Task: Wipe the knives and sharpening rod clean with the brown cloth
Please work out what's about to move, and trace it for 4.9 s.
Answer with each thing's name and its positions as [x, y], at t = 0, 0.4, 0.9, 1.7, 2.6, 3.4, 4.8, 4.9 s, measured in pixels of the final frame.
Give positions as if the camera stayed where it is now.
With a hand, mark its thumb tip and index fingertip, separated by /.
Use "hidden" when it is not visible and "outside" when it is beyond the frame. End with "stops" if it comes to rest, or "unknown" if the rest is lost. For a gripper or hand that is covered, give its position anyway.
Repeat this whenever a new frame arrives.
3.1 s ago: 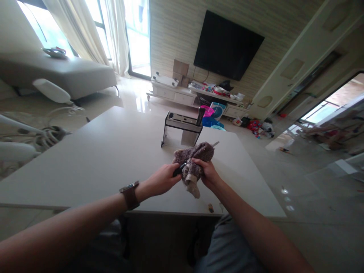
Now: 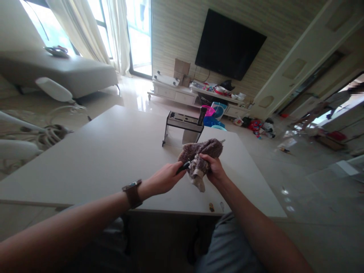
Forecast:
brown cloth: [200, 156] [194, 159] [200, 156] [202, 155] [195, 159] [214, 149] [197, 158] [197, 158]
right hand: [199, 154]/[201, 151] [193, 159]/[194, 155] [200, 154]/[202, 150] [203, 152]/[203, 151] [194, 159]/[196, 154] [216, 147]/[216, 145] [198, 157]/[198, 153] [198, 157]/[198, 152]

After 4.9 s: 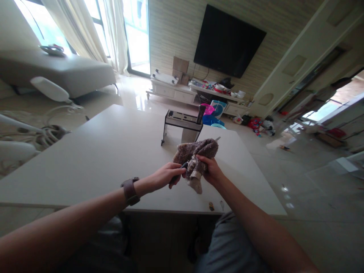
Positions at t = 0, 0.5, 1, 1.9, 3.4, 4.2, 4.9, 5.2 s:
brown cloth: [196, 157] [203, 153] [215, 149] [223, 148] [196, 158] stops
left hand: [188, 169]/[184, 178] [188, 170]/[183, 178] [187, 173]/[183, 175] stops
right hand: [197, 156]/[197, 152] [204, 151]/[205, 147] [219, 145]/[218, 144] [224, 145]/[225, 143] [195, 157]/[197, 152] stops

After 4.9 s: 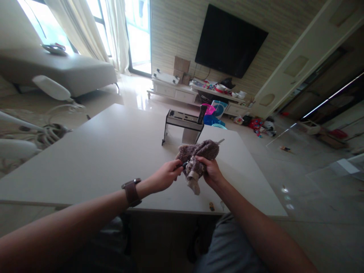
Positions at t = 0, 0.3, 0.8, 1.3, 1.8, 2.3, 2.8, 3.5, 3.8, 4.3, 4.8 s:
sharpening rod with black handle: [189, 162] [189, 162] [189, 162] [189, 162] [192, 159] [189, 161] [187, 152] [166, 143] [138, 128] [128, 142] [135, 150]
brown cloth: [197, 159] [197, 159] [197, 159] [198, 158] [215, 149] [199, 155] [224, 151] [203, 169] stops
left hand: [185, 168]/[181, 173] [185, 168]/[181, 173] [184, 168]/[181, 173] [184, 168]/[181, 173] [182, 169]/[180, 171] [182, 169]/[183, 166] [173, 166]/[170, 165] [155, 159]/[149, 157] [128, 149]/[126, 150] [127, 156]/[122, 158] [130, 164]/[127, 165]
right hand: [196, 157]/[198, 152] [196, 157]/[198, 153] [196, 157]/[198, 153] [198, 155]/[199, 152] [217, 146]/[217, 144] [199, 152]/[201, 149] [225, 148]/[224, 147] [211, 170]/[216, 162] [211, 171]/[215, 161] [210, 170]/[215, 161] [204, 177]/[202, 169]

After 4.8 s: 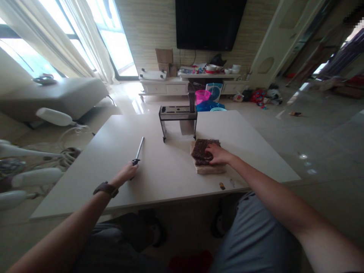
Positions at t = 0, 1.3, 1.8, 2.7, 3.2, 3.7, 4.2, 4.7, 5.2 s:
brown cloth: [207, 155] [206, 160] [203, 161] [208, 161] [207, 139] [219, 137] [207, 138] [209, 139] [205, 145]
cleaver with black handle: [188, 124] [188, 124] [188, 124] [188, 106] [188, 93] [199, 132] [192, 129] [198, 125] [206, 125]
left hand: [139, 166]/[137, 167] [155, 163]/[148, 156] [175, 125]/[173, 120] unknown
right hand: [209, 162]/[206, 155] [210, 156]/[209, 156] [206, 155]/[204, 154] [209, 155]/[205, 150] [213, 136]/[207, 134] [214, 131]/[208, 133] [213, 130]/[210, 129] [209, 139]/[211, 130] [201, 144]/[200, 139]

